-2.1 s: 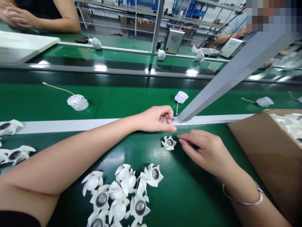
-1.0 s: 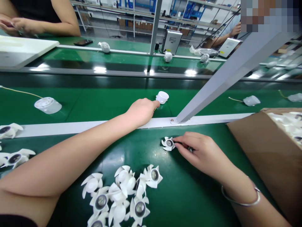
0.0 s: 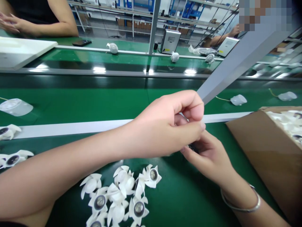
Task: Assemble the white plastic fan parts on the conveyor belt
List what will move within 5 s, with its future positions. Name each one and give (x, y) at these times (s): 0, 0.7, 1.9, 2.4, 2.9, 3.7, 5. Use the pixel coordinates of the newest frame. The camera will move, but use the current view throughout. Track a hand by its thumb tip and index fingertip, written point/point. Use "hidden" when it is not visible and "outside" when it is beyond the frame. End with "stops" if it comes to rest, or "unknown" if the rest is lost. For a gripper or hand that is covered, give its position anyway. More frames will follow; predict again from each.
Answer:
white round fan housing with wire: (168, 135) (169, 140) (3, 115) stops
white plastic fan rotor: (152, 175) (152, 175) (157, 174) (166, 148) stops
left hand: (197, 121)/(197, 121) (169, 138)/(165, 136) (149, 186)/(157, 176) (160, 156)/(166, 144) (162, 156)/(164, 145) (160, 156)/(167, 144) (146, 102)/(150, 99)
right hand: (181, 145)/(180, 138) (175, 148)/(169, 144) (190, 143)/(188, 145) (187, 145)/(188, 151) (171, 148)/(170, 151) (173, 155)/(167, 152) (180, 143)/(172, 143)

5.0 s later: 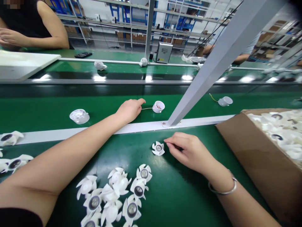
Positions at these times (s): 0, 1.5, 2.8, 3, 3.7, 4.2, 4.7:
white round fan housing with wire: (159, 107) (156, 146) (140, 101) stops
white plastic fan rotor: (144, 173) (144, 173) (145, 171) (153, 155) (160, 148) stops
left hand: (140, 108)/(145, 105) (160, 143)/(161, 131) (146, 175)/(152, 155) (156, 157)/(153, 147) (159, 158)/(162, 148) (159, 159)/(156, 147) (159, 159)/(163, 149)
right hand: (170, 145)/(164, 145) (165, 154)/(158, 149) (181, 153)/(178, 159) (181, 153)/(181, 160) (172, 148)/(171, 152) (166, 149)/(166, 153) (166, 152)/(167, 156)

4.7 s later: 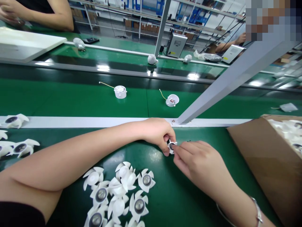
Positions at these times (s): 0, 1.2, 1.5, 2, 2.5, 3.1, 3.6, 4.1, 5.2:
white round fan housing with wire: (172, 100) (159, 105) (178, 112) (181, 146) (179, 141) (177, 142) (177, 154) (125, 107) (125, 107)
white plastic fan rotor: (146, 180) (146, 180) (146, 180) (146, 180) (146, 180) (146, 180) (146, 180) (146, 180) (166, 154)
left hand: (169, 157)/(173, 147) (158, 112)/(160, 99) (174, 120)/(181, 107) (184, 142)/(175, 126) (183, 150)/(176, 134) (181, 145)/(171, 136) (178, 146)/(164, 136) outside/(115, 174) (172, 164)/(168, 153)
right hand: (178, 151)/(177, 155) (184, 140)/(179, 140) (190, 136)/(187, 122) (184, 154)/(180, 148) (183, 150)/(180, 145) (182, 149)/(178, 144) (183, 163)/(182, 162) (193, 145)/(187, 141) (188, 150)/(191, 157)

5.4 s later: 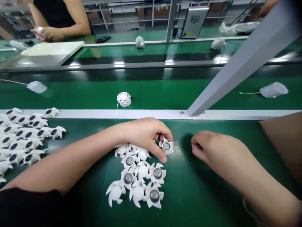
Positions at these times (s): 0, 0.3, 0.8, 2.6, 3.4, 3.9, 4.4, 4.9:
white round fan housing with wire: (274, 90) (274, 90) (274, 90) hidden (168, 132) (163, 97) stops
white plastic fan rotor: (166, 146) (169, 147) (168, 146) (167, 133) hidden hidden hidden hidden
white plastic fan rotor: hidden (141, 153) (141, 153) (141, 153) (141, 153) (142, 138) (158, 130) (164, 135)
left hand: (166, 162)/(172, 145) (166, 153)/(171, 144) (166, 153)/(170, 143) (160, 142)/(168, 124) (170, 131)/(161, 121) (140, 149)/(148, 137) (160, 135)/(166, 133) (164, 145)/(171, 137)
right hand: (195, 144)/(201, 150) (179, 145)/(178, 150) (172, 147)/(171, 148) unknown

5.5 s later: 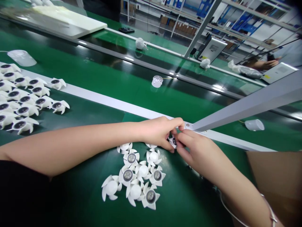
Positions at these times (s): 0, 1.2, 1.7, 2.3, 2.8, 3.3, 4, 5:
white round fan housing with wire: (254, 125) (254, 125) (223, 131) (188, 139) (176, 140) (168, 93) stops
white plastic fan rotor: (151, 146) (151, 146) (151, 146) (151, 146) (151, 146) (147, 142) (149, 133) (167, 149)
left hand: (172, 152)/(182, 133) (168, 156)/(178, 137) (166, 155)/(181, 134) (164, 149)/(177, 126) (177, 141)/(174, 124) (146, 150)/(157, 142) (149, 142)/(152, 130) (173, 163)/(178, 143)
right hand: (179, 143)/(176, 144) (229, 124)/(241, 128) unknown

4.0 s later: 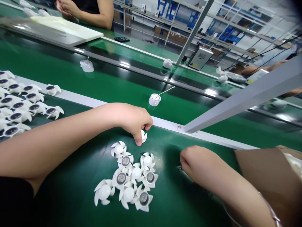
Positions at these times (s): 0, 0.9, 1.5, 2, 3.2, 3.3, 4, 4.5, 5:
white plastic fan rotor: (142, 136) (159, 150) hidden hidden hidden hidden hidden hidden hidden
left hand: (142, 145)/(145, 132) (164, 164)/(169, 144) unknown
right hand: (190, 160)/(191, 170) outside outside outside outside outside outside outside unknown

